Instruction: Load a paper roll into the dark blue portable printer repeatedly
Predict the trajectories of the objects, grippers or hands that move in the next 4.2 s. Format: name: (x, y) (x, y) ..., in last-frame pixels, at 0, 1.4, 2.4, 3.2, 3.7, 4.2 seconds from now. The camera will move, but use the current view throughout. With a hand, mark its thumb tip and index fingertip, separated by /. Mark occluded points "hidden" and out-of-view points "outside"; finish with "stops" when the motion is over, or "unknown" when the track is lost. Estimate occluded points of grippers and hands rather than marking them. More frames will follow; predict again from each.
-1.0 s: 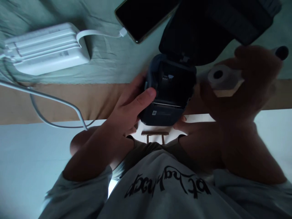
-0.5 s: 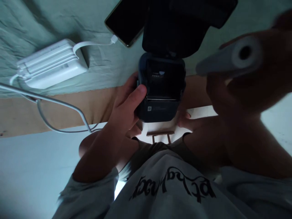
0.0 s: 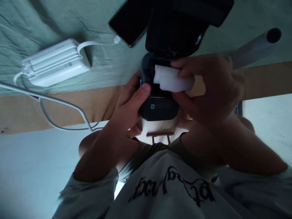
dark blue portable printer: (160, 88) (162, 85) (162, 85) (163, 85) (164, 94) (164, 89)
white paper roll with narrow core: (174, 79) (163, 106) (160, 108) (164, 87) (168, 90) (257, 63)
left hand: (149, 78)/(156, 77) (148, 90)/(152, 73) (135, 73)/(152, 73) (145, 78)/(157, 74) (154, 90)/(159, 82) (148, 84)/(157, 78)
right hand: (176, 88)/(179, 76) (173, 98)/(175, 58) (175, 108)/(176, 62) (202, 81)/(203, 53) (173, 94)/(171, 82) unknown

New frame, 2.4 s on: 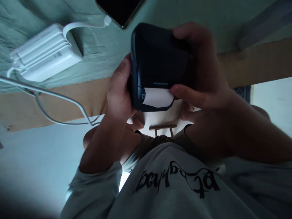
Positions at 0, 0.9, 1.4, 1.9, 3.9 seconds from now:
dark blue portable printer: (160, 68) (160, 67) (162, 79) (162, 73) (159, 74)
white paper roll with narrow core: (158, 96) (162, 70) (167, 75) hidden hidden
white paper roll with wide core: (265, 26) (265, 26) (265, 26) hidden (181, 73)
left hand: (127, 55)/(147, 55) (138, 59)/(152, 54) (150, 74)/(157, 67) (142, 67)/(154, 61) (142, 67)/(152, 63)
right hand: (175, 94)/(174, 35) (208, 56)/(209, 16) (172, 79)/(171, 65) unknown

